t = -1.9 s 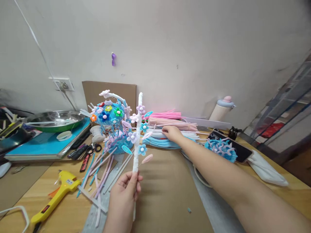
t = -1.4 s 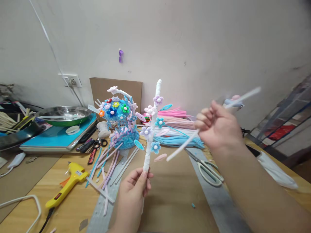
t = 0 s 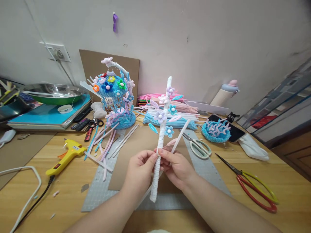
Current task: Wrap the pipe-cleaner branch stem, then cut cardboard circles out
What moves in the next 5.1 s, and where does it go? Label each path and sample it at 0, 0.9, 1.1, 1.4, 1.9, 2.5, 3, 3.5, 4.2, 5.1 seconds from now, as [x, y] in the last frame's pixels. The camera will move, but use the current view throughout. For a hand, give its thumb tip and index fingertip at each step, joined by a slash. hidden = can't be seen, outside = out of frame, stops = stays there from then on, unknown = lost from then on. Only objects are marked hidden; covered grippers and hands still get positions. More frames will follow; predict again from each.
white pipe-cleaner branch with flowers: [161, 136] [164, 135] [163, 136] [164, 136] [165, 138] [170, 134] [170, 133] [173, 132] [161, 127] [163, 134]
white pipe cleaner: [172, 151] [174, 153] [174, 153] [175, 153] [176, 153] [178, 152] [177, 154] [178, 153] [188, 157] [199, 155]
left hand: [162, 153]/[161, 160] [171, 162]/[171, 166] [168, 159]/[168, 162] [168, 161]/[171, 163] [165, 157]/[163, 163] [164, 155]/[161, 159] [167, 156]/[161, 159] [161, 155]/[165, 155] [158, 150]/[152, 152] [161, 152]/[157, 157]
right hand: [158, 150]/[156, 154] [162, 150]/[158, 155] [162, 150]/[159, 154] [163, 150]/[159, 154] [164, 151]/[165, 157] [166, 146]/[163, 150] [163, 149]/[165, 152] [165, 148]/[160, 149] [178, 138]/[170, 149] [159, 161]/[155, 162]

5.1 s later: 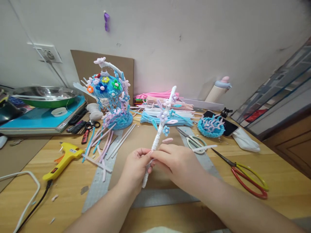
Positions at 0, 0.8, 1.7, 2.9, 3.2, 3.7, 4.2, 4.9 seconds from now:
white pipe-cleaner branch with flowers: [160, 132] [159, 131] [157, 130] [234, 166] [221, 170] [230, 195] [175, 126] [172, 148]
white pipe cleaner: [194, 150] [158, 153] hidden [181, 100] [166, 142] [176, 157] [168, 150] [206, 135]
left hand: [158, 150]/[154, 155] [154, 150]/[153, 156] [155, 150]/[150, 153] [159, 169]/[160, 175] [155, 171]/[153, 180] [161, 182]/[156, 180] [148, 157]/[144, 157] [146, 157]/[149, 162]
right hand: [157, 159]/[153, 160] [158, 149]/[156, 151] [157, 147]/[157, 150] [148, 157]/[161, 162] [174, 124]/[169, 132] [193, 147]/[178, 151] [186, 148]/[176, 149] [164, 178]/[163, 177]

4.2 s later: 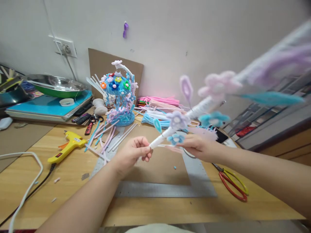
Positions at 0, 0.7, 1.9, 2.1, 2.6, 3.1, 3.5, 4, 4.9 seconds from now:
white pipe-cleaner branch with flowers: [177, 124] [171, 145] [180, 133] [158, 113] [158, 117] [165, 147] [190, 155] [172, 143] [177, 144]
white pipe cleaner: [168, 146] [202, 133] [156, 147] [152, 149] [146, 149] [193, 126] [157, 143] [155, 138] [150, 152]
left hand: [152, 147]/[148, 148] [148, 150]/[150, 155] [150, 148]/[145, 148] [146, 138]/[142, 140] [143, 138]/[142, 139] [145, 150]/[151, 153] [151, 153]/[155, 156] [148, 147]/[152, 150] [138, 137]/[142, 131]
right hand: [183, 146]/[174, 146] [166, 163]/[164, 164] unknown

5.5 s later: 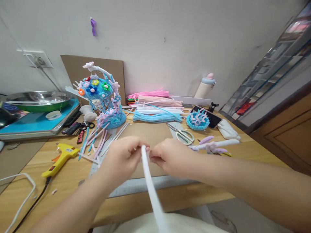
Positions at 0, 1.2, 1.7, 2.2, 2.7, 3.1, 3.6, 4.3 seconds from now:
white pipe-cleaner branch with flowers: [197, 148] [197, 152] [166, 163] [157, 194] [139, 200] [131, 200] stops
white pipe cleaner: [150, 181] [114, 177] [133, 163] [106, 226] outside outside outside [103, 220]
left hand: [144, 148]/[148, 151] [146, 152]/[147, 158] [152, 160]/[149, 165] [125, 211]/[134, 217] outside [78, 224]/[82, 203] [82, 221]/[86, 200] [96, 207]/[104, 195]
right hand: [154, 160]/[155, 165] [163, 161]/[158, 165] [155, 152]/[155, 163] [136, 187]/[136, 195] [120, 200]/[120, 209] [113, 198]/[115, 206] stops

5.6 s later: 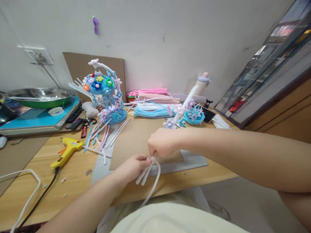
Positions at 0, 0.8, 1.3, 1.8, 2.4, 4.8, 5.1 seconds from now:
white pipe-cleaner branch with flowers: [175, 122] [177, 122] [165, 112] [171, 103] [176, 113] [142, 120] [140, 120]
white pipe cleaner: [156, 180] [161, 175] [170, 170] [159, 170] [147, 169] hidden hidden
left hand: [157, 161]/[150, 167] [156, 153]/[152, 159] [153, 145]/[156, 149] [142, 143]/[146, 144] [141, 150]/[143, 154] [135, 141]/[141, 137] unknown
right hand: [162, 154]/[161, 159] [163, 150]/[159, 151] [154, 147]/[154, 146] unknown

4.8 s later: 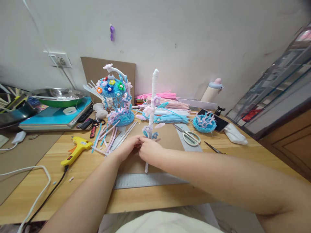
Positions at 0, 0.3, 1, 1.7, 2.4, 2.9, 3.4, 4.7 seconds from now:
white pipe-cleaner branch with flowers: [151, 124] [148, 125] [149, 128] [147, 128] [138, 122] [134, 124] [147, 133] [131, 134]

